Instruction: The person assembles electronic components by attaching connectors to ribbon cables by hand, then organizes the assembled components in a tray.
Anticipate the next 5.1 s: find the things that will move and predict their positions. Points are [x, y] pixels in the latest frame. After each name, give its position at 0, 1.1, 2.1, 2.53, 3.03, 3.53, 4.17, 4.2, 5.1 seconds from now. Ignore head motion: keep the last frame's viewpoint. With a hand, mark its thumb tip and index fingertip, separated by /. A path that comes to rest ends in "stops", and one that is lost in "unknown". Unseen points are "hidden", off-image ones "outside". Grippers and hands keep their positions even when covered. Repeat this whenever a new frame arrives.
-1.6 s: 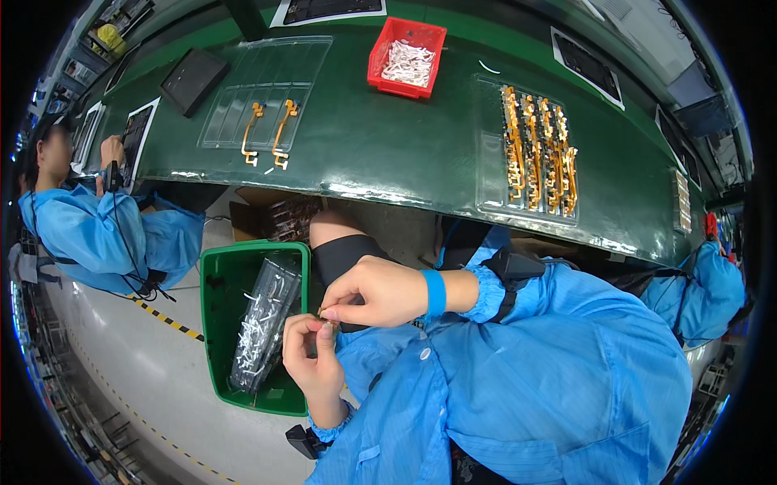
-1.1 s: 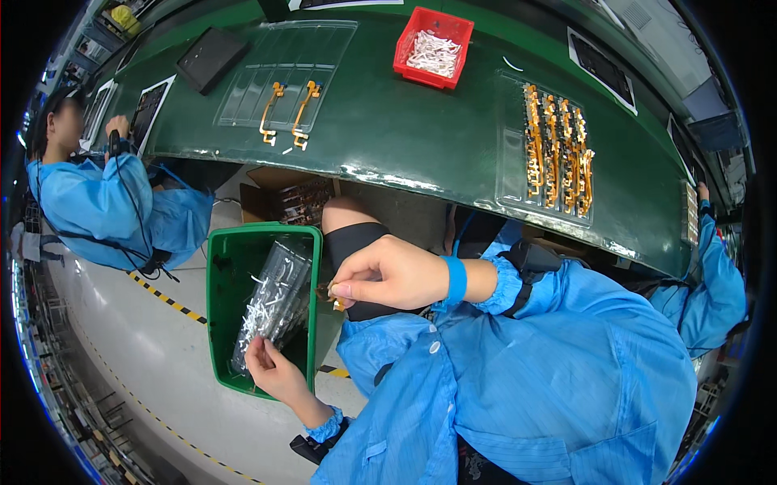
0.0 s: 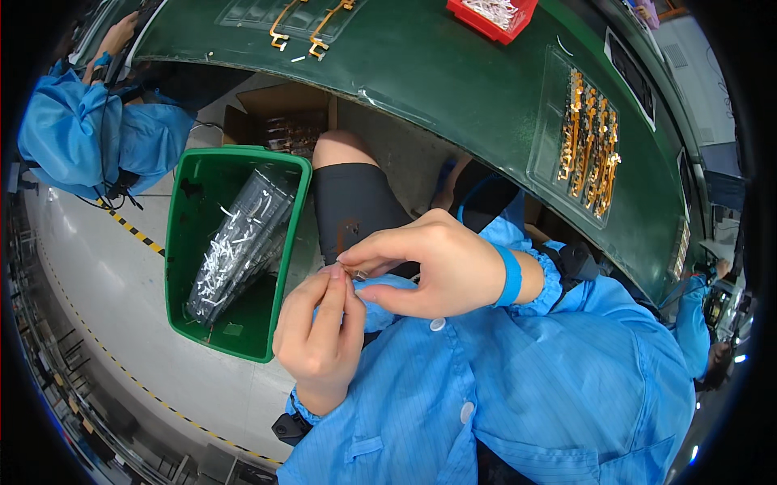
orange flex ribbon cable: [347, 259] [359, 268] [364, 267] [369, 269] [363, 265] [370, 269] [372, 273] [370, 274] [358, 272]
left hand: [341, 281]/[337, 267] [353, 291]/[350, 278] [362, 287]/[355, 275] [359, 285]/[358, 272] [359, 289]/[357, 272] [367, 289]/[363, 274] [359, 292]/[357, 279] [355, 292]/[353, 282] [352, 294]/[348, 275]
right hand: [368, 294]/[353, 263] [381, 281]/[364, 268] [388, 282]/[372, 267] [390, 277]/[376, 264] [389, 279]/[377, 263] [395, 280]/[382, 265] [396, 279]/[381, 264] [395, 279]/[380, 264] [383, 290]/[378, 277]

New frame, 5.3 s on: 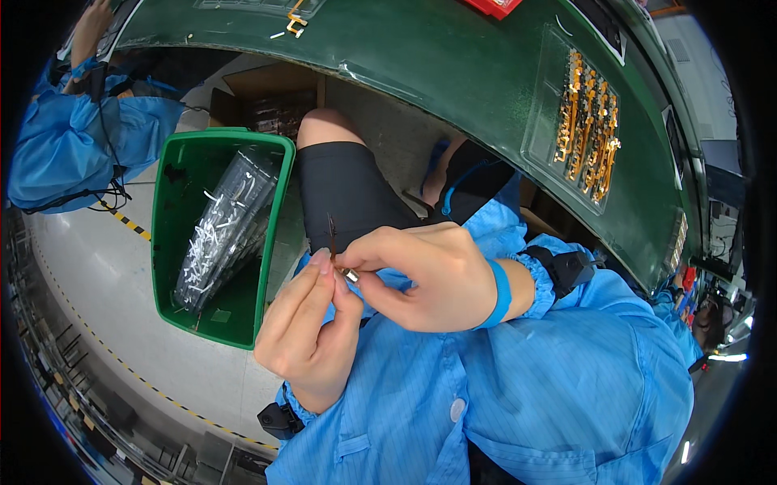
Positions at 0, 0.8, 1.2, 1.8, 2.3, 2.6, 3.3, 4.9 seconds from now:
orange flex ribbon cable: [334, 258] [320, 235] [317, 233] [315, 262] [282, 252] [273, 254] [266, 274] [264, 264]
left hand: [333, 278]/[326, 262] [209, 297]/[199, 291] [300, 269]/[305, 248] [289, 263]/[300, 270] [286, 259]/[276, 243] [266, 260]/[261, 247] [256, 286]/[247, 272] [261, 272]/[252, 262]
right hand: [362, 274]/[354, 260] [338, 259]/[315, 231] [325, 248]/[310, 231] [310, 261]/[309, 265] [291, 260]/[292, 259] [283, 259]/[280, 260] [268, 284]/[262, 281] [261, 269]/[269, 272]

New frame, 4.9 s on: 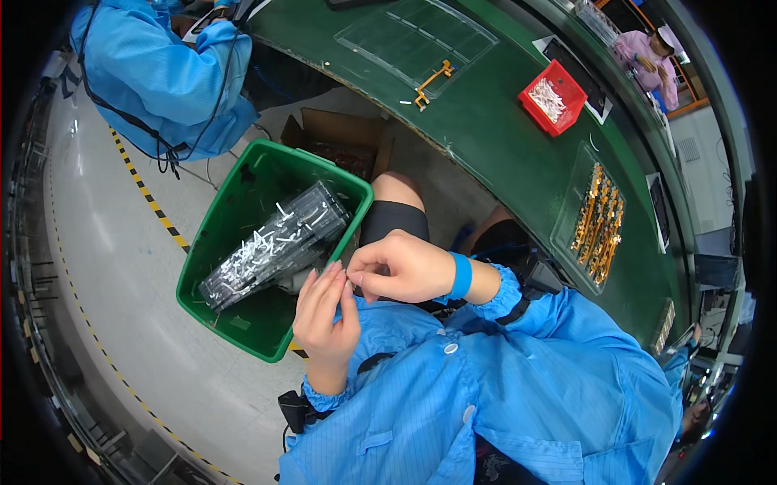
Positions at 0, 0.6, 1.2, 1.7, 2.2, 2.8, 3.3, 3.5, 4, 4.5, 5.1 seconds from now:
orange flex ribbon cable: [348, 278] [354, 279] [351, 291] [367, 234] [402, 60] [386, 66] [404, 59] stops
left hand: [345, 284]/[343, 273] [353, 290]/[349, 277] [248, 298]/[220, 286] [354, 232]/[368, 236] [364, 67]/[377, 70] [368, 81]/[370, 85] [370, 66]/[369, 63] [533, 195]/[531, 189] [564, 245]/[568, 236] [567, 214]/[559, 218] [561, 158]/[570, 162]
right hand: [360, 278]/[359, 284] [370, 288]/[370, 282] [369, 284]/[365, 287] [388, 248]/[382, 237] [424, 74]/[413, 59] [402, 62]/[394, 54] [499, 4]/outside [617, 317]/[605, 303] [575, 265]/[591, 251] [573, 256]/[585, 241] [580, 244]/[571, 232]

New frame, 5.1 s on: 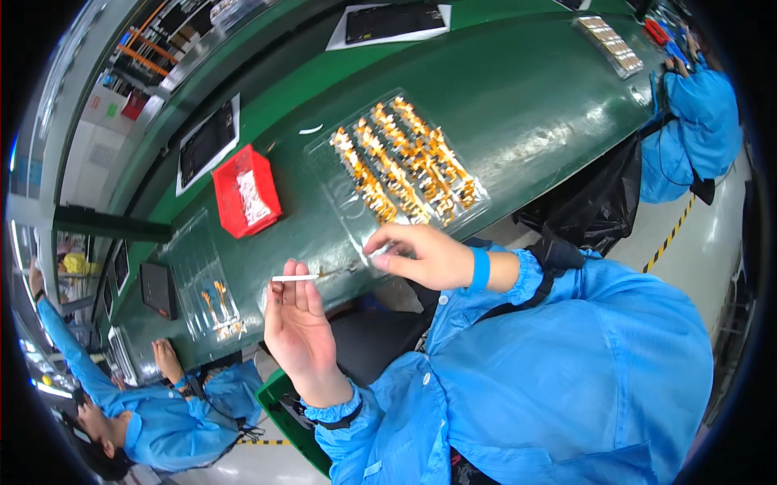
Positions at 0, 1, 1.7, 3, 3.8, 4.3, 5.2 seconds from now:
orange flex ribbon cable: [330, 272] [300, 440] [320, 437] [318, 430] [323, 435] [325, 441] [326, 431]
left hand: [268, 295]/[276, 275] [318, 455]/[309, 454] [324, 440]/[322, 443] [330, 433]/[325, 437] [331, 437]/[330, 441] [326, 447]/[330, 446] [327, 442]/[335, 437]
right hand: [377, 268]/[369, 258] [316, 443]/[318, 440] [320, 436]/[331, 436] [313, 424]/[322, 427] [315, 433]/[328, 436] [316, 441]/[329, 442] [310, 425]/[313, 420]

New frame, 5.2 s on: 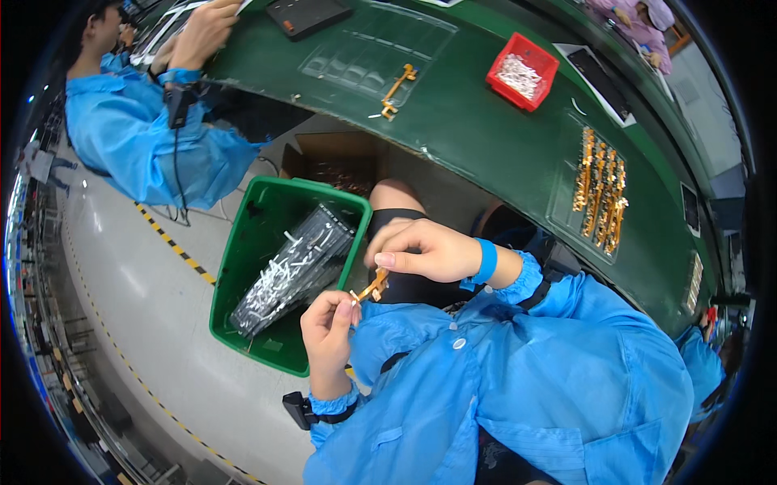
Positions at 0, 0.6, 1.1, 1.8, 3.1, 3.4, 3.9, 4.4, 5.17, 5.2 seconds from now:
orange flex ribbon cable: [370, 287] [407, 283] [392, 277] [363, 284] [380, 291] [399, 299] [399, 282] [401, 276] [394, 290] [394, 292]
left hand: [345, 300]/[353, 303] [399, 278]/[395, 275] [391, 285]/[393, 278] [362, 295]/[358, 288] [342, 292]/[357, 284] [393, 292]/[394, 286] [383, 289]/[377, 275] [400, 285]/[402, 274] [322, 288]/[320, 291] [340, 278]/[338, 276]
right hand: [382, 265]/[373, 263] [422, 283]/[416, 292] [415, 288]/[405, 288] [382, 295]/[374, 291] [406, 283]/[391, 290] [414, 305]/[410, 305] [418, 283]/[414, 287] [423, 278]/[419, 280] [411, 280]/[408, 291] [409, 282]/[406, 293]

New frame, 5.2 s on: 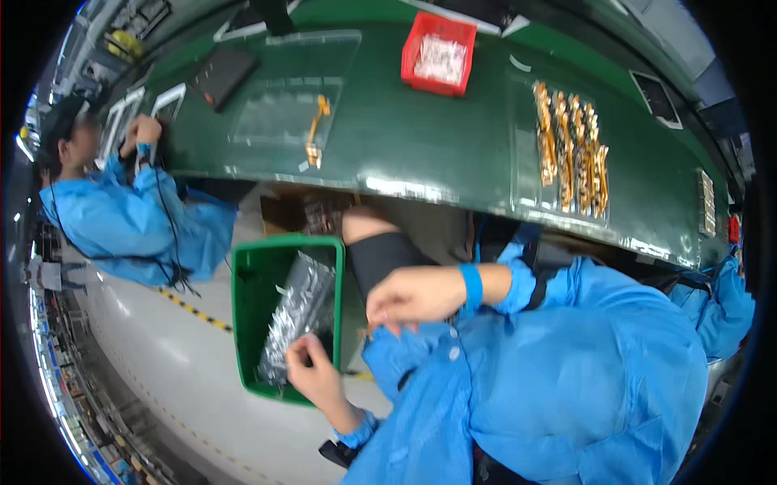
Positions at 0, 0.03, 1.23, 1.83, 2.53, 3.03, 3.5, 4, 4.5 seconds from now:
orange flex ribbon cable: [368, 330] [368, 332] [288, 136] [287, 131] [294, 123] stops
orange flex ribbon cable: hidden hidden hidden hidden hidden hidden [539, 135] [537, 130] [511, 104]
left hand: [310, 341]/[312, 342] [318, 332]/[319, 328] [272, 150]/[280, 156] [276, 151]/[274, 154] [271, 154]/[263, 154] [524, 186]/[524, 165] [534, 172]/[533, 165] [533, 181]/[532, 167] [509, 104]/[516, 107]
right hand: [376, 321]/[379, 328] [374, 323]/[378, 331] [299, 109]/[288, 111] [290, 96]/[286, 96] [489, 275]/[482, 270] [577, 208]/[584, 186] [567, 210]/[576, 185] [568, 210]/[576, 186] [575, 205]/[584, 182]

